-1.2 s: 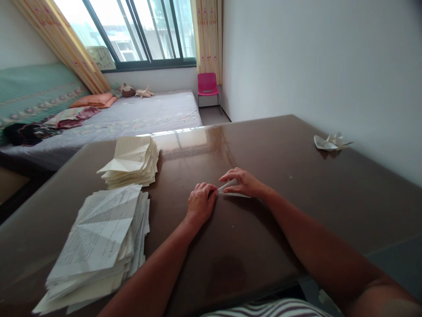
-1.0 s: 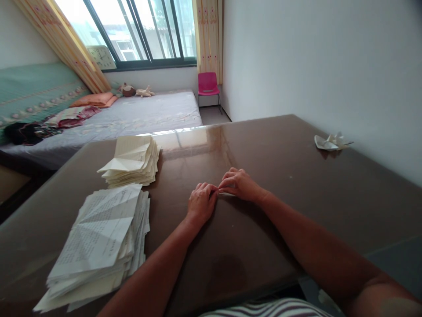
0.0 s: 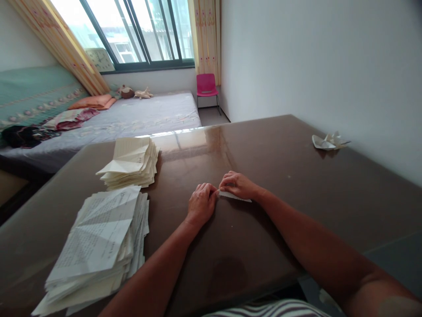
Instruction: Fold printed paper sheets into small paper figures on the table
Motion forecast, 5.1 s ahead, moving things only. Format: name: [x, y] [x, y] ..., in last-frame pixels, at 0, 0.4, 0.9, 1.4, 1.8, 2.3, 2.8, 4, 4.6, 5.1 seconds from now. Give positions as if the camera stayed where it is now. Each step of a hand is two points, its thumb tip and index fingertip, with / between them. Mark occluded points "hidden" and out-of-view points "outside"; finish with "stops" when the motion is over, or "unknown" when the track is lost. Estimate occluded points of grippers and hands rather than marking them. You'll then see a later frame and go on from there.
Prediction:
small folded white paper: [233, 196] [230, 190] [219, 188] [220, 190] [219, 191] [219, 193] [226, 197] [228, 198] stops
left hand: [216, 191]/[216, 195] [220, 192]/[221, 192] [214, 187]/[215, 193] [217, 189]/[215, 190] [214, 190]/[212, 192] [210, 191]/[208, 190] [217, 194]/[218, 192] [218, 201]/[224, 201] [222, 203]/[227, 205] [222, 204]/[227, 205]
right hand: [221, 189]/[221, 192] [221, 180]/[222, 184] [220, 184]/[218, 179] [218, 191]/[217, 186] [221, 191]/[221, 184] [224, 189]/[223, 184] [227, 188]/[228, 185] [238, 200]/[226, 186] [233, 200]/[226, 199] [234, 203]/[229, 207]

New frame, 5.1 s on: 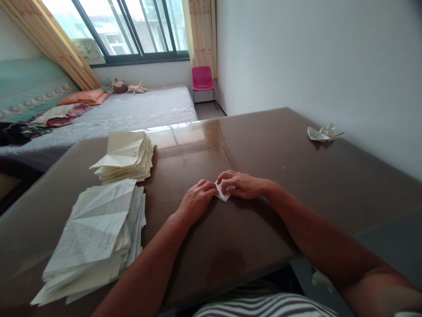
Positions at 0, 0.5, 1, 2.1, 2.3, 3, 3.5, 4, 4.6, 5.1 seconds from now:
left hand: [217, 194]/[223, 196] [219, 195]/[222, 196] [218, 195]/[220, 196] [213, 193]/[216, 187] [214, 196]/[216, 187] [210, 190]/[215, 186] [210, 188]/[212, 186] [206, 189]/[211, 187] [216, 194]/[220, 193] [217, 194]/[222, 192]
right hand: [229, 193]/[225, 197] [223, 194]/[222, 189] [228, 192]/[224, 195] [230, 200]/[220, 193] [230, 200]/[221, 193] [225, 190]/[221, 190] [226, 189]/[222, 189] [225, 198]/[219, 193] [224, 194]/[219, 188] [228, 202]/[222, 187]

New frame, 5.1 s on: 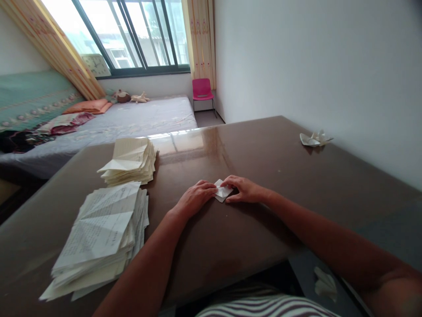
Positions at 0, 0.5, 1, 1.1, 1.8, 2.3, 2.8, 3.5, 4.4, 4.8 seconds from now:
small folded white paper: [222, 190] [220, 190] [220, 189] [220, 189] [222, 190] [223, 190] [224, 190] [220, 195] [215, 178] [218, 186]
left hand: [217, 195]/[221, 194] [212, 191]/[216, 189] [212, 185]/[214, 185] [213, 185]/[214, 185] [218, 196]/[223, 189] [218, 199]/[225, 190] [217, 199]/[225, 190] [215, 190]/[216, 186] [211, 184]/[208, 182] [213, 192]/[216, 191]
right hand: [226, 202]/[221, 189] [228, 188]/[224, 189] [226, 185]/[227, 182] [226, 185]/[227, 184] [227, 187]/[226, 188] [242, 196]/[229, 188] [227, 182]/[221, 181] [218, 187]/[222, 185] [216, 183]/[218, 179] [223, 189]/[218, 186]

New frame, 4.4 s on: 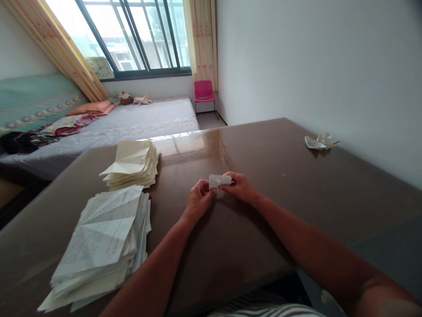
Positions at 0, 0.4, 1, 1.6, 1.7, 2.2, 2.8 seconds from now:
left hand: [216, 189]/[212, 186] [217, 197]/[220, 196] [214, 189]/[216, 184] [215, 190]/[218, 183] [217, 191]/[221, 184] [219, 201]/[225, 192] [217, 202]/[223, 193]
right hand: [220, 188]/[222, 184] [227, 194]/[222, 190] [228, 187]/[226, 187] [229, 189]/[226, 189] [229, 189]/[226, 189] [231, 192]/[225, 191] [242, 198]/[231, 191]

